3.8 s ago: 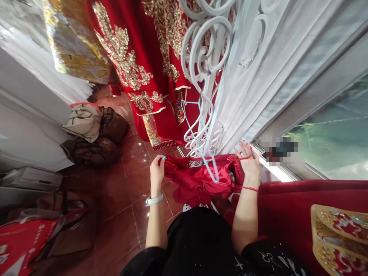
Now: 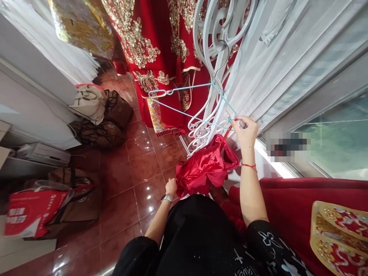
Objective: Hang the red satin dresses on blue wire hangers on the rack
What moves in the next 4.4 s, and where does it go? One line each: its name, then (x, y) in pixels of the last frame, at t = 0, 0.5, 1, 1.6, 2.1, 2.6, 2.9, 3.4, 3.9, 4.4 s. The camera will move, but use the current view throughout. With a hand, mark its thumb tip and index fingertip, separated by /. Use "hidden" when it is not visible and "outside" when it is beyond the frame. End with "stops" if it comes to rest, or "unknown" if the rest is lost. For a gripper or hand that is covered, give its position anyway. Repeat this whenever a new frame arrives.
red satin dress: (206, 169) (206, 169) (205, 169) (204, 161) (203, 155) (193, 159) (201, 158) (198, 154) (202, 150) (203, 153)
blue wire hanger: (197, 106) (198, 105) (200, 105) (210, 112) (210, 108) (207, 110) (205, 111) (207, 111) stops
left hand: (175, 185)/(177, 183) (179, 178)/(177, 181) (171, 160)/(171, 164) (177, 113)/(176, 114) (178, 123)/(179, 109) (168, 166)/(173, 164) (166, 164)/(174, 158) (163, 119)/(152, 107) (191, 107)/(201, 88) (181, 108)/(181, 109)
right hand: (232, 120)/(232, 122) (232, 121)/(233, 122) (234, 121)/(235, 122) (254, 111)/(254, 112) (263, 159)/(254, 133) unknown

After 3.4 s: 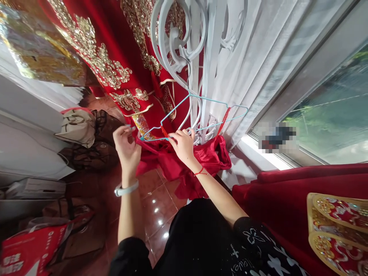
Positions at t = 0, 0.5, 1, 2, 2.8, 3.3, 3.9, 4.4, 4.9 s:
red satin dress: (190, 165) (193, 160) (195, 162) (205, 161) (195, 157) (195, 158) (209, 150) (197, 161) (188, 163)
blue wire hanger: (193, 118) (194, 117) (195, 117) (196, 120) (191, 114) (193, 113) (198, 113) (188, 110) (184, 117)
left hand: (146, 137)/(132, 128) (172, 121)/(178, 100) (164, 122)/(165, 122) (165, 120)/(166, 122) (150, 128)/(145, 121) (164, 127)/(161, 119) (224, 124)/(223, 124) (176, 125)/(173, 115) (153, 125)/(152, 109)
right hand: (168, 137)/(166, 138) (170, 138)/(168, 138) (225, 149)/(225, 141) (238, 115)/(236, 119) (157, 130)/(155, 129) (226, 134)/(216, 130) (252, 122)/(246, 126) (219, 122)/(224, 112) (225, 120)/(221, 110)

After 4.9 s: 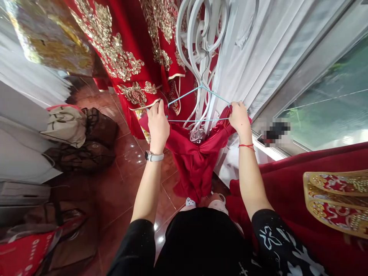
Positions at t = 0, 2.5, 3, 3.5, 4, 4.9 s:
red satin dress: (195, 155) (201, 176) (202, 173) (224, 181) (206, 176) (200, 178)
blue wire hanger: (200, 107) (203, 114) (203, 114) (214, 114) (205, 110) (195, 111)
left hand: (163, 117)/(163, 101) (162, 151)/(164, 148) (164, 156)/(168, 149) (224, 153)/(230, 135) (186, 156)/(189, 155) (165, 165)/(167, 167)
right hand: (230, 114)/(226, 105) (242, 145)/(240, 150) (239, 149)/(238, 138) (225, 146)/(222, 136) (231, 133)/(228, 136) (224, 133)/(228, 130)

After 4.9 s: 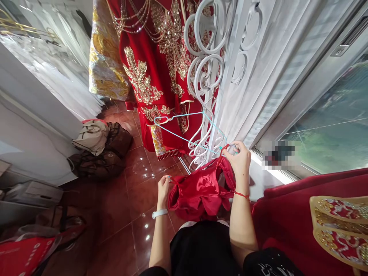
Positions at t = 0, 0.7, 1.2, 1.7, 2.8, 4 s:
red satin dress: (201, 192) (198, 178) (204, 177) (202, 179) (203, 174) (211, 170)
blue wire hanger: (194, 130) (205, 132) (207, 127) (206, 129) (210, 128) (213, 127)
left hand: (170, 176)/(171, 179) (160, 134)/(163, 134) (180, 150)/(179, 133) (171, 180)/(170, 183) (180, 142)/(183, 133) (179, 138)/(179, 137)
right hand: (224, 149)/(228, 147) (240, 133)/(239, 130) (206, 138)/(201, 132) (178, 140)/(178, 141) (202, 145)/(200, 143) (246, 127)/(245, 129)

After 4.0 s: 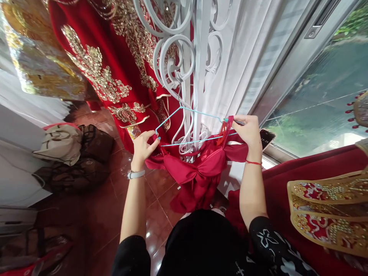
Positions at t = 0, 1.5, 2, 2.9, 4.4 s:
red satin dress: (195, 170) (188, 164) (193, 166) (189, 162) (188, 169)
left hand: (158, 139)/(158, 138) (165, 131)/(161, 135) (205, 135)/(206, 125) (207, 136)/(207, 129) (143, 132)/(145, 121)
right hand: (227, 121)/(226, 123) (164, 145)/(159, 144) (229, 149)/(225, 142) (226, 125)/(223, 116) (223, 119)/(216, 116)

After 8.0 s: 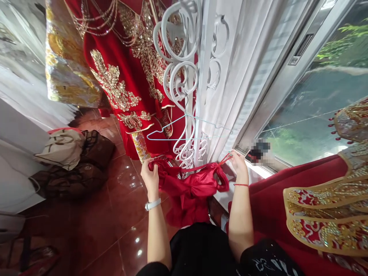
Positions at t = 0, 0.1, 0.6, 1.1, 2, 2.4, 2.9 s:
red satin dress: (190, 188) (190, 190) (194, 192) (206, 194) (187, 189) (183, 182) (189, 182)
blue wire hanger: (191, 130) (191, 130) (191, 138) (190, 136) (186, 132) (186, 137) (187, 132)
left hand: (154, 165)/(154, 160) (153, 166)/(152, 162) (171, 162)/(174, 157) (204, 162)/(209, 151) unknown
right hand: (229, 152)/(231, 155) (229, 154)/(229, 154) (216, 163)/(215, 157) (215, 159)/(212, 157) (214, 136)/(215, 139) (217, 131)/(220, 135) (198, 137)/(195, 132)

